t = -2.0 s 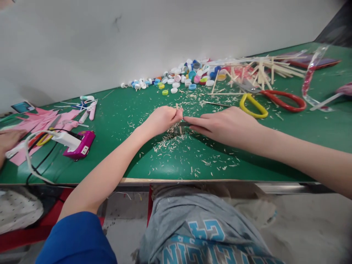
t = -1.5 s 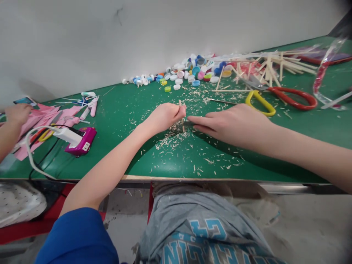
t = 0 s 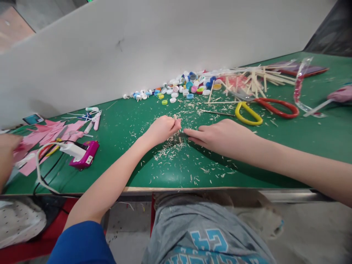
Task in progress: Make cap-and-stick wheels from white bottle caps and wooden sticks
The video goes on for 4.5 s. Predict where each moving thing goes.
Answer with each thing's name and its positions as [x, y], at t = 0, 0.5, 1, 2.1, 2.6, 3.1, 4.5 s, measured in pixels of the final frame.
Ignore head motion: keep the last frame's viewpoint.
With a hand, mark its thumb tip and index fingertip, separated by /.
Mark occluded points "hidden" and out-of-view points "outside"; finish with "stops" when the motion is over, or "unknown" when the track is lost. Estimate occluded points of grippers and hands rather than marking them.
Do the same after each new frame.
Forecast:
short wooden stick: [177, 125] [177, 127] [176, 126] [176, 126] [177, 126] [181, 133] [171, 128]
red-handled craft knife: [184, 135] [184, 135] [183, 136] [185, 136] [187, 137] [187, 144] [186, 141]
left hand: [180, 119]/[171, 133] [180, 119]/[172, 134] [179, 119]/[171, 133] [180, 119]/[173, 133] [181, 121]/[177, 134] [180, 120]/[177, 136] [172, 119]/[172, 131]
right hand: [192, 138]/[186, 133] [192, 137]/[186, 131] [190, 140]/[184, 133] [192, 139]/[186, 134] [206, 140]/[188, 134] [202, 142]/[187, 139] [193, 138]/[197, 140]

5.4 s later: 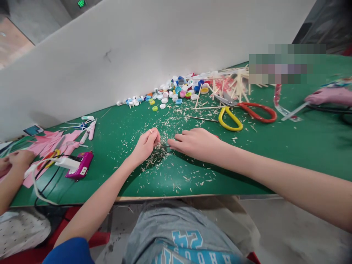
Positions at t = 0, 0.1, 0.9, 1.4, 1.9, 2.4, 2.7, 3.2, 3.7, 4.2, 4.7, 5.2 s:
short wooden stick: [155, 138] [156, 139] [159, 144] [158, 144] [158, 144] [157, 142] [157, 143] [157, 144] [158, 143] stops
red-handled craft knife: [166, 145] [166, 146] [167, 148] [166, 150] stops
left hand: [157, 130]/[157, 142] [158, 131]/[156, 143] [161, 130]/[159, 143] [158, 133]/[158, 143] [158, 133]/[158, 142] [156, 134]/[157, 142] [157, 134]/[157, 142] [157, 134]/[157, 142] [158, 134]/[158, 142] [158, 133]/[156, 143] [158, 134]/[158, 145] [161, 136]/[156, 149]
right hand: [175, 146]/[175, 144] [174, 147]/[175, 145] [175, 150]/[177, 148] [179, 149]/[174, 148] [178, 149]/[172, 149] [179, 151]/[168, 149] [176, 153]/[172, 150] [177, 154]/[171, 150] [177, 150]/[167, 145] [172, 149]/[166, 146] [168, 153]/[166, 146] [170, 153]/[168, 149]

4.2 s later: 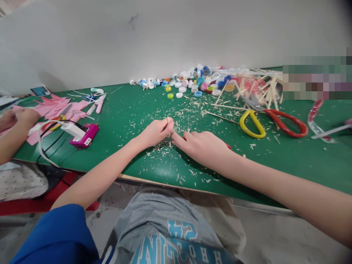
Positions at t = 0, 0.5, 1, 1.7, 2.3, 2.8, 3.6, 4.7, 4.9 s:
right hand: [184, 141]/[177, 136] [178, 144]/[177, 137] [180, 145]/[178, 140] [188, 136]/[175, 131] [184, 139]/[175, 132] [180, 140]/[176, 134] [177, 141]/[177, 137] [178, 145]/[180, 142] [178, 145]/[179, 142]

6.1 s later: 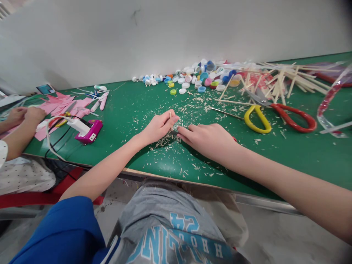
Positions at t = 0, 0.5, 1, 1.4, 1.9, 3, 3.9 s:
left hand: [181, 116]/[171, 125] [181, 117]/[171, 126] [181, 117]/[169, 126] [182, 118]/[168, 125] [180, 115]/[170, 124] [181, 124]/[172, 129] [173, 114]/[169, 128]
right hand: [181, 136]/[185, 134] [182, 136]/[184, 133] [183, 134]/[185, 133] [181, 138]/[181, 133] [182, 134]/[180, 125] [182, 137]/[182, 134] [184, 134]/[183, 130]

